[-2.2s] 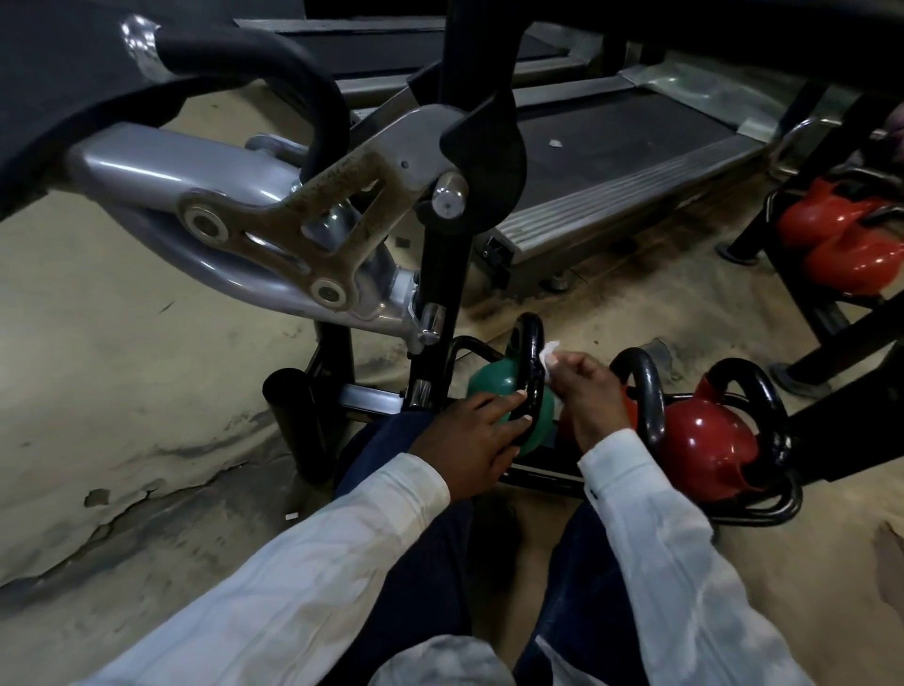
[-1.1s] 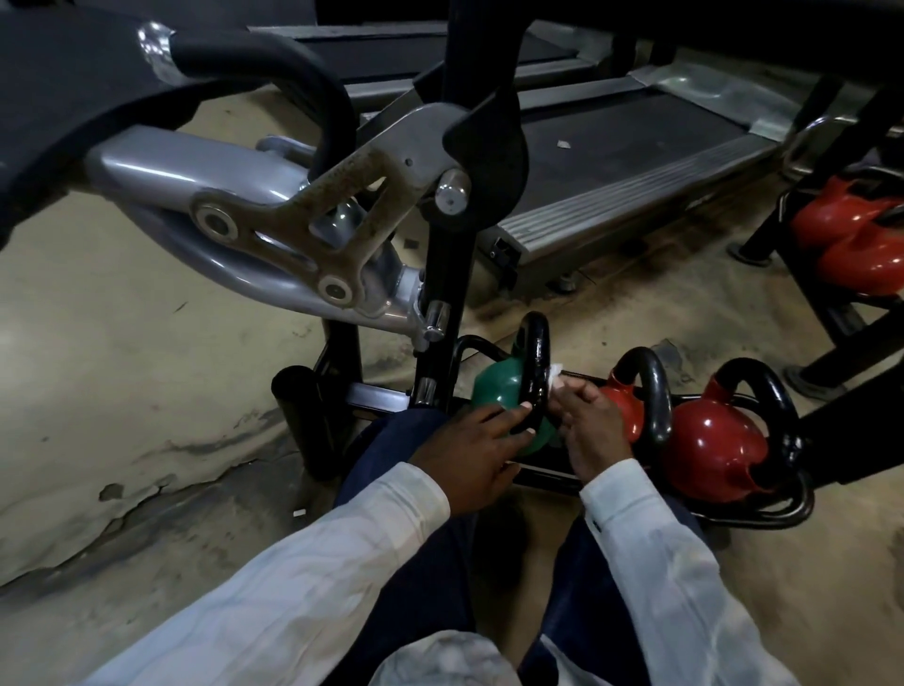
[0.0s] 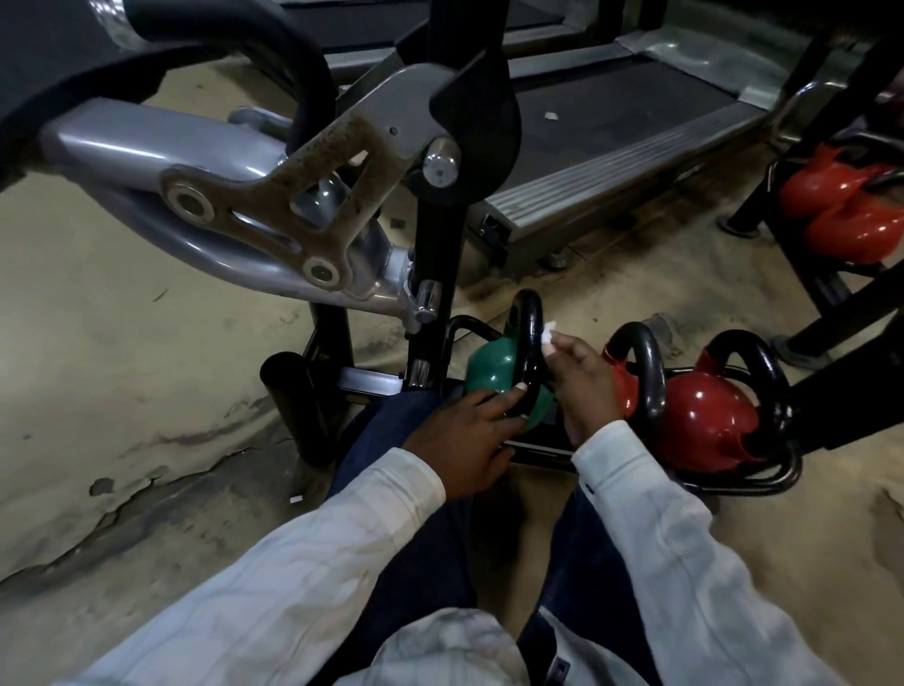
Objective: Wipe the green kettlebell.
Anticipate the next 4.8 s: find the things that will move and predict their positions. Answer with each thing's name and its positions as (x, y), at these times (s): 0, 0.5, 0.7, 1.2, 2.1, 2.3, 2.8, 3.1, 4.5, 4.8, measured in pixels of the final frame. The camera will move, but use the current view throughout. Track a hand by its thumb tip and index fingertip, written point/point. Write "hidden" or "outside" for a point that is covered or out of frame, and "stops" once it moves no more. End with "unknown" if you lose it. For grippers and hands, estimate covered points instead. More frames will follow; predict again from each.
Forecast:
small white wipe: (548, 335) (527, 340) (534, 344) (549, 353) (520, 375) (534, 398) (520, 381) (512, 371) (533, 389) (507, 398)
left hand: (509, 450)/(522, 422) (506, 458)/(516, 435) (503, 459)/(511, 436) (497, 360)/(514, 333) (534, 333)/(538, 308) (534, 333)/(536, 307) (533, 335)/(536, 309) (536, 333)/(536, 308) (526, 327)/(532, 306) (527, 327)/(533, 305)
right hand: (544, 348)/(540, 337) (537, 347)/(533, 338) (506, 346)/(507, 335) (549, 364)/(545, 349) (519, 396)/(517, 384) (533, 411)/(536, 396) (539, 376)/(520, 357) (533, 395)/(513, 377) (534, 409)/(536, 393) (515, 421)/(518, 415)

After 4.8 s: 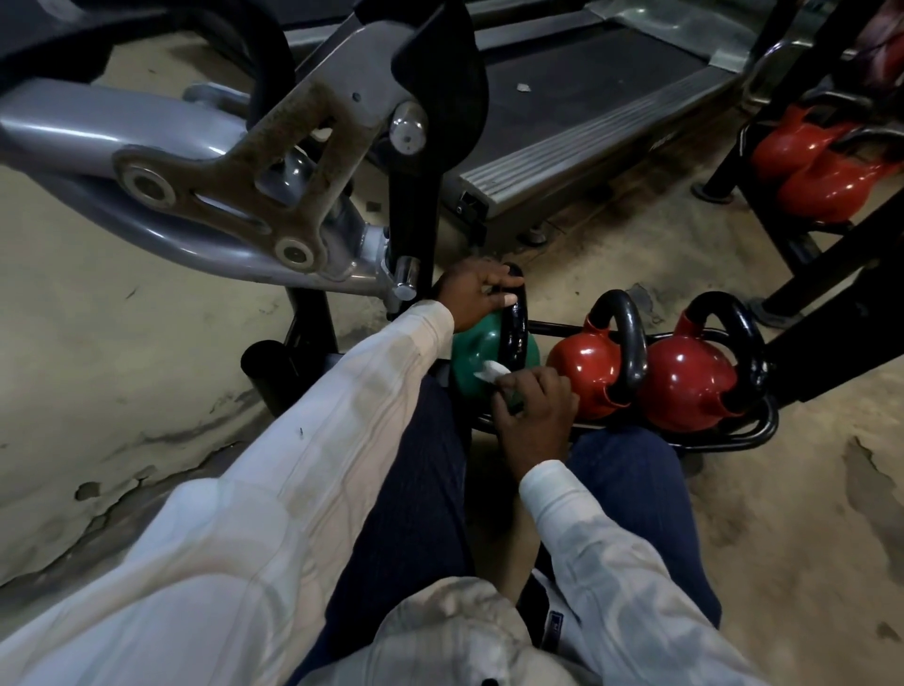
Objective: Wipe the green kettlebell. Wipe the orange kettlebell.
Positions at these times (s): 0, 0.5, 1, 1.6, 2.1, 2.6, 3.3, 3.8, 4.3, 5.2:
small white wipe: (493, 372) (526, 377) (528, 371) (529, 376) (530, 382) (623, 359) (641, 355) (637, 371) (619, 389) (642, 364)
left hand: (508, 300)/(513, 278) (508, 299)/(511, 278) (507, 300)/(512, 279) (507, 300)/(512, 278) (508, 299)/(513, 280) (615, 364)/(620, 346) (637, 360)/(635, 343) (645, 330)/(647, 313) (647, 330)/(645, 310) (627, 315)/(641, 305)
right hand: (501, 394)/(504, 388) (523, 394)/(525, 385) (513, 381)/(500, 361) (493, 382)/(490, 363) (542, 394)/(534, 383) (621, 373)/(638, 354) (648, 368)/(645, 351) (631, 382)/(634, 382) (618, 407)/(616, 394) (646, 377)/(643, 367)

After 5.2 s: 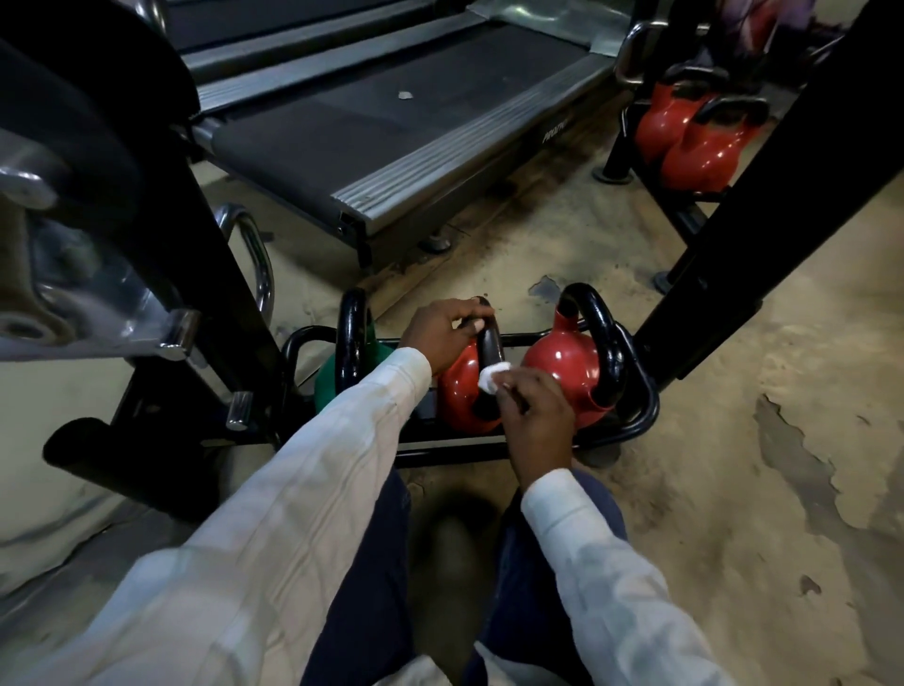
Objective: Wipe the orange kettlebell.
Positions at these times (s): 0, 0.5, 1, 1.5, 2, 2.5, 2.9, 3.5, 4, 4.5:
small white wipe: (493, 376) (482, 345) (473, 308) (473, 304) hidden hidden hidden hidden hidden hidden
left hand: (478, 325)/(492, 312) (489, 428)/(502, 401) (487, 422)/(504, 384) (496, 389)/(503, 366) stops
right hand: (498, 390)/(495, 379) (479, 348)/(487, 347) (472, 306)/(477, 303) (468, 304)/(472, 301) (458, 314)/(467, 306) (489, 297)/(488, 302) unknown

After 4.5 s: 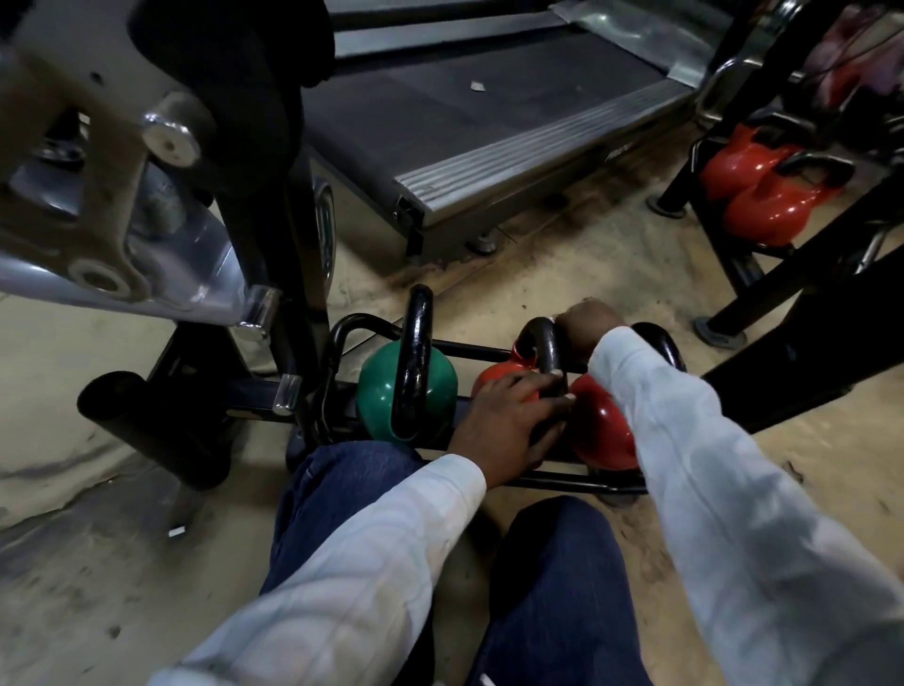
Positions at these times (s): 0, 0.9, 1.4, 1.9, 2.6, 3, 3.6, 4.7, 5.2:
small white wipe: hidden hidden (532, 352) (550, 367) (578, 388) (549, 392) (576, 402) (579, 419) (573, 422)
left hand: (558, 423)/(567, 398) (537, 451)/(563, 415) (543, 441)/(562, 413) (536, 453)/(556, 422) (543, 340)/(552, 328) (552, 341)/(554, 327) (561, 356)/(558, 327) stops
right hand: (555, 326)/(559, 333) (524, 348)/(529, 330) (553, 349)/(541, 357) (531, 349)/(537, 344) (563, 387)/(554, 385) (537, 387)/(545, 381) (572, 402)/(562, 399) (581, 419)/(573, 413) (536, 416)/(537, 393)

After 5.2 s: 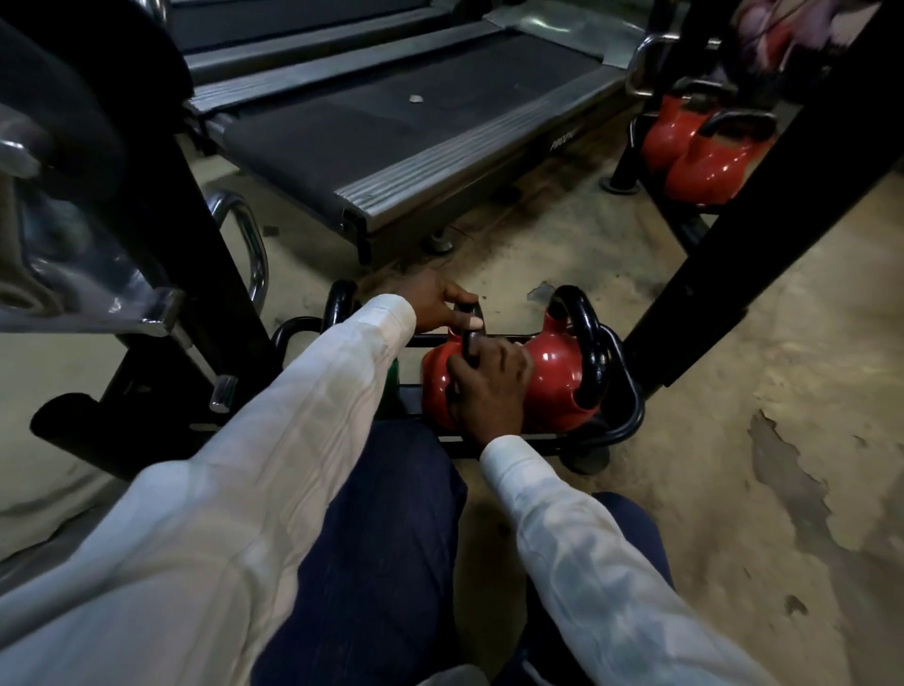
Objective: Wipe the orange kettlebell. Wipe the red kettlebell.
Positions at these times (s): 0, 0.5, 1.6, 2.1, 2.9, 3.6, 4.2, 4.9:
small white wipe: (488, 381) (482, 385) (462, 408) (513, 381) (604, 333) (587, 383) (613, 385) (599, 347)
left hand: (477, 326)/(474, 302) (479, 325)/(475, 300) (475, 322)/(473, 298) (475, 323)/(473, 300) (584, 306)/(589, 295) (590, 309)/(593, 302) (590, 310)/(594, 302) (572, 348)/(576, 321)
right hand: (460, 383)/(459, 362) (479, 388)/(478, 382) (468, 423)/(479, 423) (491, 375)/(471, 363) (610, 339)/(601, 327) (585, 404)/(583, 393) (606, 396)/(613, 378) (599, 357)/(596, 350)

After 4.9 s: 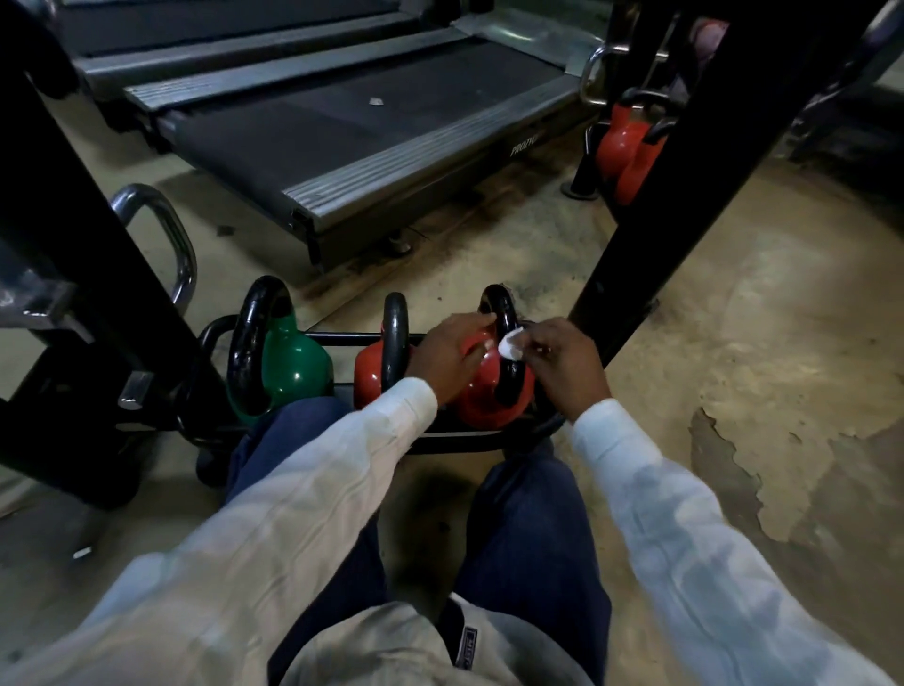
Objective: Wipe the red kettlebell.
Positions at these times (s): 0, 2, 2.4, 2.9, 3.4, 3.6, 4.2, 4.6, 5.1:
small white wipe: (511, 344) hidden hidden hidden (498, 283) (497, 283) (496, 282) (519, 308) hidden
left hand: (487, 345)/(493, 318) (504, 358)/(508, 332) (504, 360)/(507, 336) (505, 361)/(509, 332) (505, 361)/(509, 333) (504, 363)/(508, 338) (504, 362)/(509, 333) (497, 383)/(509, 353) (500, 423)/(508, 369)
right hand: (512, 353)/(509, 347) (506, 291)/(500, 290) (462, 302)/(467, 287) (503, 289)/(506, 291) (489, 274)/(499, 281) (474, 307)/(466, 291) (493, 282)/(503, 289) (525, 312)/(517, 314) (485, 308)/(489, 307)

